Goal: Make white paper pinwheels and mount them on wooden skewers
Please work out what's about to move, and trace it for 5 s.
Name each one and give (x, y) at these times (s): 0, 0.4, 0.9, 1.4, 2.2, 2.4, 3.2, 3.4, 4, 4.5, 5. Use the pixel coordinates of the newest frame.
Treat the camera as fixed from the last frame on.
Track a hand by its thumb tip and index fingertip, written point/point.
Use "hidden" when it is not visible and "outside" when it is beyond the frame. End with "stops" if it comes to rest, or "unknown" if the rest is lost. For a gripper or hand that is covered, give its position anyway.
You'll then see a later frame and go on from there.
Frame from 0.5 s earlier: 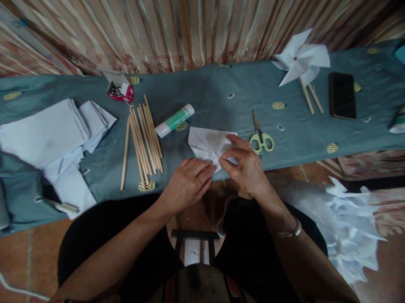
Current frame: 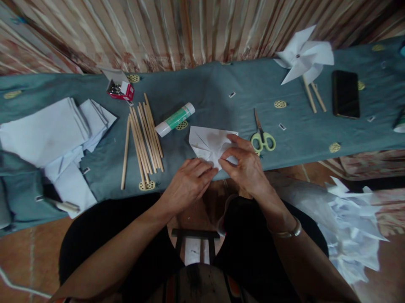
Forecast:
left hand: (212, 179)/(218, 171) (212, 179)/(218, 172) (213, 179)/(217, 173) (213, 179)/(215, 174) (210, 175)/(214, 171) (198, 165)/(204, 161) (211, 176)/(214, 173) (209, 176)/(212, 174) (212, 179)/(213, 178) (213, 180)/(217, 172) (214, 179)/(217, 173)
right hand: (222, 159)/(221, 161) (222, 159)/(217, 157) (220, 161)/(209, 155) (218, 166)/(205, 155) (235, 156)/(222, 140) (237, 154)/(227, 138) (231, 173)/(224, 153) (234, 174)/(227, 159) (223, 160)/(221, 160) (216, 156)/(217, 158) (215, 157)/(217, 157)

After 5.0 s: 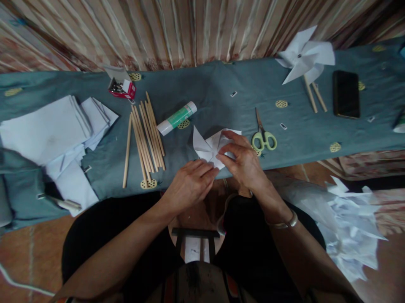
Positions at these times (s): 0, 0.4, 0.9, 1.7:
right hand: (217, 155)/(219, 156) (216, 155)/(218, 156) (216, 156)/(218, 155) (221, 163)/(209, 156)

